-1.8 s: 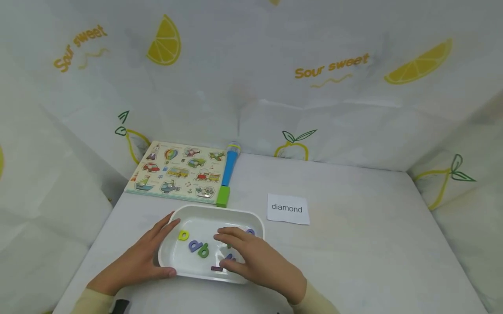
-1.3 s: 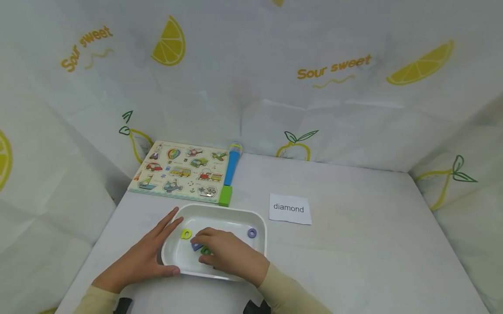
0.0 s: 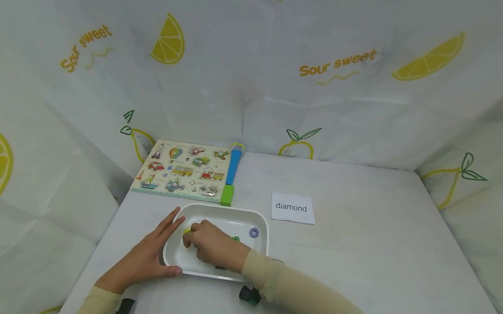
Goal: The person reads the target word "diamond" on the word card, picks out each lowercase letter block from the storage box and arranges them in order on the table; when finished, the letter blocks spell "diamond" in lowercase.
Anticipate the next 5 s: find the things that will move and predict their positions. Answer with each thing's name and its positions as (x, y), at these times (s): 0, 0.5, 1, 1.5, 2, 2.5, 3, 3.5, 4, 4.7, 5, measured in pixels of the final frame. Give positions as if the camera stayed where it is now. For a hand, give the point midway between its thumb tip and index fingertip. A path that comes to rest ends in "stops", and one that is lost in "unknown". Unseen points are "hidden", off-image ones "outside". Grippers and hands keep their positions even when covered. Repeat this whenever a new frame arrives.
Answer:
purple letter d block: (215, 234) (228, 227) (278, 217) (282, 233) (275, 234) stops
right hand: (198, 250) (228, 233) (282, 221) (285, 236) (281, 232) (280, 233) (276, 222) (233, 259) (219, 271) (216, 271) (217, 263)

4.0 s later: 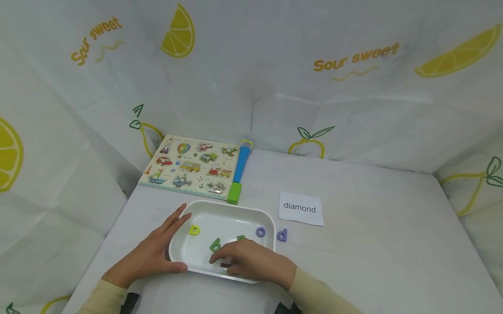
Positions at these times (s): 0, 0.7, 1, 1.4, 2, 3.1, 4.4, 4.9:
dark red letter i block: (226, 265) (223, 264) (223, 258) (247, 242) (298, 236) (290, 236) stops
right hand: (224, 271) (222, 271) (222, 263) (250, 239) (300, 229) (293, 234) (241, 243) (213, 242)

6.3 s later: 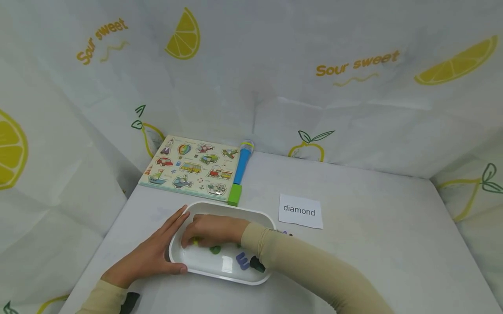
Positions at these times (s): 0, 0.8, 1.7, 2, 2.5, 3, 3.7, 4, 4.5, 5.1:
yellow letter a block: (196, 241) (213, 229) (304, 235) (300, 242) stops
purple letter m block: (243, 261) (243, 261) (243, 261) (243, 261) (243, 261) (243, 261) (241, 261) (246, 256) (254, 247) (266, 235)
right hand: (194, 248) (210, 237) (310, 233) (306, 240) (304, 241) (286, 238) (237, 270) (235, 267) (239, 264) (270, 238)

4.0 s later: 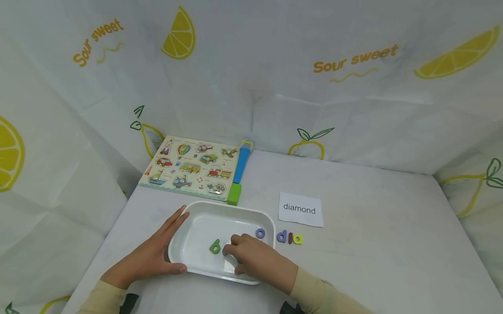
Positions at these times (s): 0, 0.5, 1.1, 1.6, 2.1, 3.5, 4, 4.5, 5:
purple letter m block: (244, 255) (253, 246) (264, 234) (312, 231) (310, 240) stops
purple letter o block: (260, 233) (260, 233) (260, 233) (260, 233) (260, 233) hidden hidden (254, 234) (305, 226)
right hand: (234, 267) (238, 263) (267, 237) (314, 231) (313, 238) (253, 238) (251, 234) (251, 236) (306, 228)

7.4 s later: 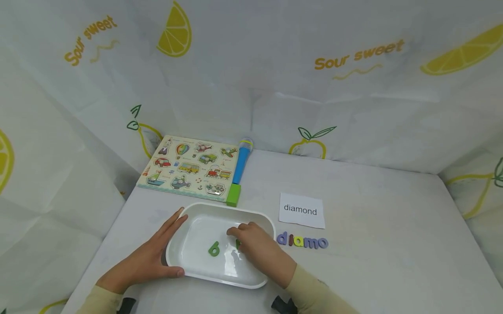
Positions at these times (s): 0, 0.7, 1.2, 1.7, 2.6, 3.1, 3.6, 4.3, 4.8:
green letter n block: (238, 243) (237, 250) (304, 230) (334, 241) (334, 242) stops
green letter d block: (214, 249) (214, 249) (214, 249) (214, 249) (214, 249) (214, 249) (214, 249) (217, 255) (269, 232)
right hand: (239, 242) (238, 249) (308, 230) (340, 238) (330, 243) (305, 230) (225, 253) (217, 260) (264, 234)

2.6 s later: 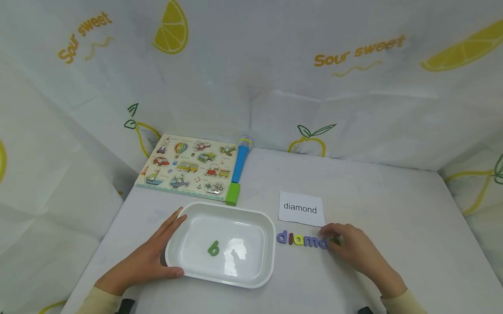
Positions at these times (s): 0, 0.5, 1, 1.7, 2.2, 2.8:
green letter d block: (214, 249) (214, 249) (214, 249) (217, 254) (269, 231) (359, 232)
right hand: (331, 241) (305, 229) (225, 253) (217, 259) (264, 234) (356, 229)

